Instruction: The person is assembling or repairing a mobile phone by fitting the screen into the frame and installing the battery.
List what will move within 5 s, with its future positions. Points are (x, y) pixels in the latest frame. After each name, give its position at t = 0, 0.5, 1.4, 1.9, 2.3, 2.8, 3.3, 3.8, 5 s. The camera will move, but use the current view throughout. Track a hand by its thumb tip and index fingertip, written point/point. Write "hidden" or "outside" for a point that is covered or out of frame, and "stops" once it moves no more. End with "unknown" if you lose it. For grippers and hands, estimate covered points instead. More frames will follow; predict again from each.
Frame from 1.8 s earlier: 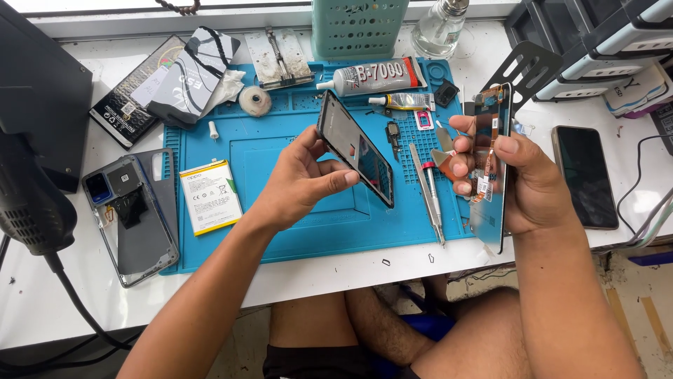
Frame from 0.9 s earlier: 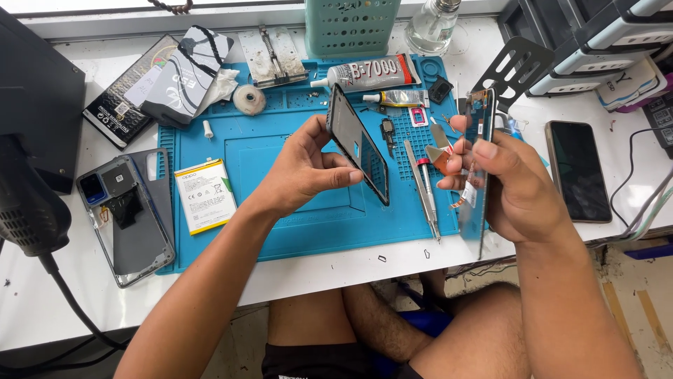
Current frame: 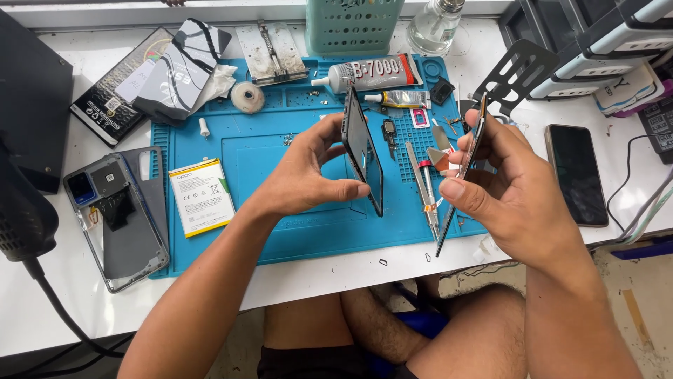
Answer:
black phone frame with circuit board: (363, 151) (365, 172) (367, 177) (366, 171) (367, 168) (359, 162) (357, 159) (361, 160) (363, 163)
phone screen panel with flex cable: (462, 175) (417, 148) (385, 147) (391, 160) (381, 167) (372, 153) (369, 150) (367, 155) (369, 163)
left hand: (366, 185)/(370, 120) (362, 210)/(372, 147) (363, 215)/(377, 150) (362, 208)/(373, 142) (363, 205)/(371, 138) (354, 197)/(367, 133) (352, 195)/(366, 132) (357, 195)/(366, 132) (356, 199)/(371, 131)
right hand: (450, 184)/(466, 116) (398, 171)/(414, 76) (354, 173)/(378, 92) (362, 184)/(385, 104) (361, 191)/(377, 113) (350, 180)/(370, 105) (345, 179)/(364, 102) (349, 182)/(366, 105) (352, 193)/(376, 107)

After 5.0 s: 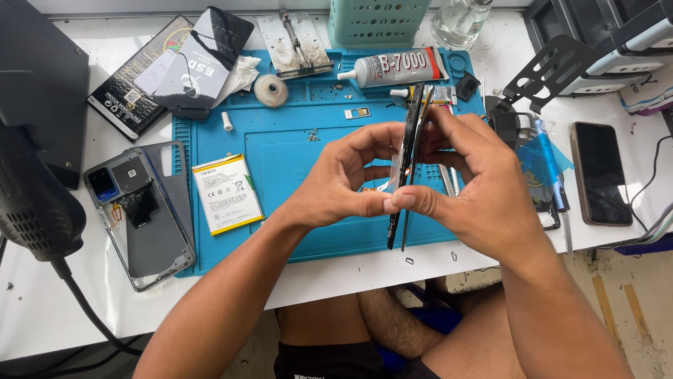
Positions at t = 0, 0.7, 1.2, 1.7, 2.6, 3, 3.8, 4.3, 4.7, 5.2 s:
black phone frame with circuit board: (404, 165) (410, 174) (412, 174) (411, 175) (408, 176) (409, 176) (409, 177) stops
phone screen panel with flex cable: (414, 166) (420, 176) (420, 176) (420, 177) (417, 178) (416, 178) (417, 180) stops
left hand: (398, 203)/(410, 132) (400, 219)/(419, 141) (398, 223)/(420, 144) (399, 222)/(420, 147) (399, 220)/(417, 145) (398, 219)/(416, 146) (398, 220)/(416, 148) (398, 224)/(415, 152) stops
right hand: (398, 198)/(420, 107) (399, 220)/(423, 124) (397, 222)/(424, 129) (398, 225)/(425, 125) (394, 227)/(420, 130) (394, 228)/(420, 132) (393, 227)/(419, 132) (394, 227)/(418, 131) (397, 226)/(415, 133) (396, 226)/(412, 139)

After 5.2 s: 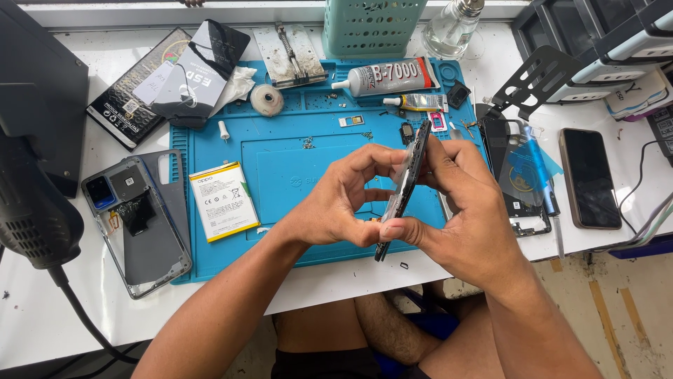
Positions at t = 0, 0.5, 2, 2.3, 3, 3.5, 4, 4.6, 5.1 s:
black phone frame with circuit board: (402, 188) (401, 189) (394, 175) (388, 174) (355, 167) (360, 156) (368, 136) (364, 138) (395, 150)
phone screen panel with flex cable: (406, 189) (404, 190) (400, 176) (391, 174) (371, 166) (368, 155) hidden hidden hidden
left hand: (393, 230)/(410, 162) (393, 227)/(408, 162) (388, 211)/(396, 151) (381, 207)/(391, 149) (355, 171)/(382, 141) (366, 177)/(370, 124) (389, 185)/(345, 117) (379, 162)/(326, 110) (369, 153)/(347, 107)
right hand: (388, 231)/(403, 147) (386, 228)/(398, 149) (380, 210)/(420, 138) (382, 202)/(400, 161) (371, 199)/(369, 168) (382, 204)/(372, 166) (355, 180)/(388, 184) (385, 160)/(383, 165) (416, 159)/(406, 170)

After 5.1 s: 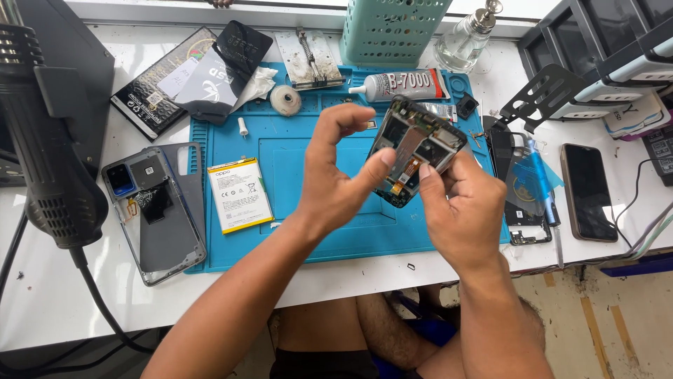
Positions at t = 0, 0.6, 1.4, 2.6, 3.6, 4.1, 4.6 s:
black phone frame with circuit board: (413, 151) (403, 186) (423, 197) (391, 181) (388, 195) (381, 166) (432, 171)
phone screen panel with flex cable: hidden (404, 182) (424, 193) hidden hidden hidden hidden
left hand: (391, 151)/(371, 107) (406, 190)/(403, 175) (428, 223)/(425, 232) (398, 170)/(378, 162) (382, 149)/(362, 151) (358, 135)/(331, 143) (395, 178)/(381, 140)
right hand: (434, 160)/(423, 170) (423, 184)/(414, 174) (422, 209)/(433, 192) (414, 205)/(425, 174) (430, 184)/(409, 181) (416, 197)/(414, 183) (473, 170)/(483, 167)

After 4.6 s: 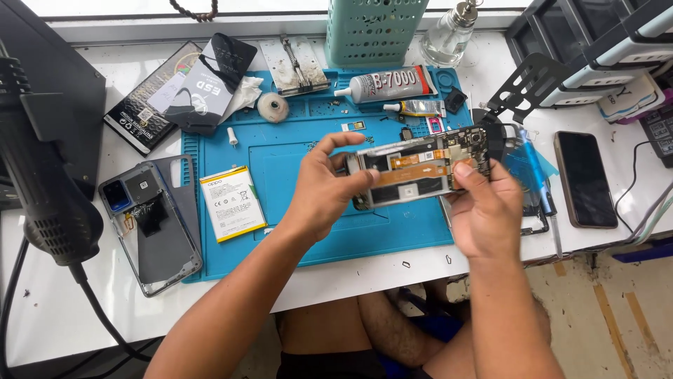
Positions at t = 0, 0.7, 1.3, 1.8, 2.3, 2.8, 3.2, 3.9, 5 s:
black phone frame with circuit board: (417, 168) (401, 161) (388, 153) (379, 157) (368, 159) (356, 148) (359, 153) (360, 155) (361, 158)
left hand: (380, 178)/(365, 141) (410, 204)/(409, 190) (402, 191)/(400, 178) (372, 154)/(377, 148) (350, 138)/(372, 131) (339, 129)/(360, 121) (346, 129)/(366, 131) (344, 122)/(357, 144) (341, 134)/(358, 139)
right hand: (459, 165)/(469, 161) (403, 188)/(430, 153) (396, 183)/(398, 173) (384, 189)/(387, 181) (376, 190)/(379, 183) (360, 182)/(365, 176) (364, 188)/(368, 181) (364, 190)/(367, 183) (359, 195)/(363, 186)

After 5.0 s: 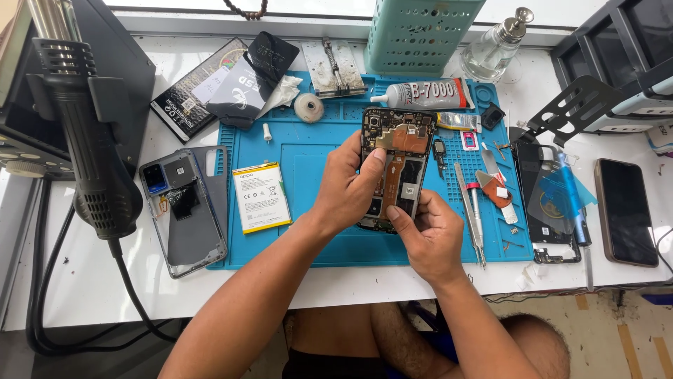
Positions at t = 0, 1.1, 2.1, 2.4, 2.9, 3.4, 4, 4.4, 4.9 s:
left hand: (378, 144)/(394, 151) (385, 136)/(400, 148) (388, 142)/(402, 149) (391, 145)/(397, 154) (395, 148)/(397, 157) (392, 151)/(395, 152) stops

